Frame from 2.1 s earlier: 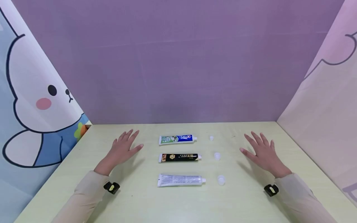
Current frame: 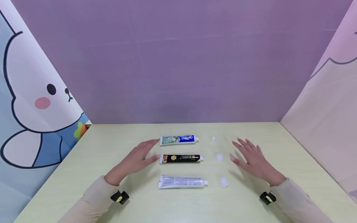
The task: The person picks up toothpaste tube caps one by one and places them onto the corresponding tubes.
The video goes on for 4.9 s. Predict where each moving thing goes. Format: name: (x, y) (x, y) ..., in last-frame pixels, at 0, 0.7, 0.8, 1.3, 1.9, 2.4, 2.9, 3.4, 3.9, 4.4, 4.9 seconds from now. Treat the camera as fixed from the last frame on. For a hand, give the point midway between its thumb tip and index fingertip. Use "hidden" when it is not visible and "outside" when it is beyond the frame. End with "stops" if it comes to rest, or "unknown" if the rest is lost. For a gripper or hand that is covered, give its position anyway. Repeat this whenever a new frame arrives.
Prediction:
left hand: (158, 148) (168, 153) (169, 154) (173, 158) (178, 166) (180, 171) (182, 174) (182, 178) (179, 184) (177, 186) (176, 186)
right hand: (232, 151) (227, 154) (227, 155) (225, 159) (223, 166) (220, 173) (222, 179) (222, 181) (223, 182) stops

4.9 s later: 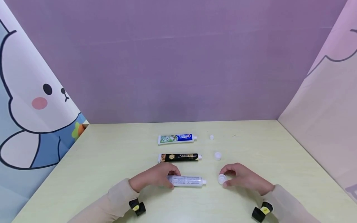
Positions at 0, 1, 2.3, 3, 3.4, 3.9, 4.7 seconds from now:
white toothpaste tube: (182, 181) (180, 180) (179, 164) (181, 160) (184, 159) (187, 160) (187, 160)
large white toothpaste cap: (222, 179) (221, 179) (216, 165) (214, 160) (213, 158) (213, 159) (210, 160)
left hand: (175, 184) (174, 183) (175, 169) (178, 164) (180, 164) stops
right hand: (221, 182) (221, 182) (215, 167) (213, 162) (211, 160) (211, 161) (208, 162)

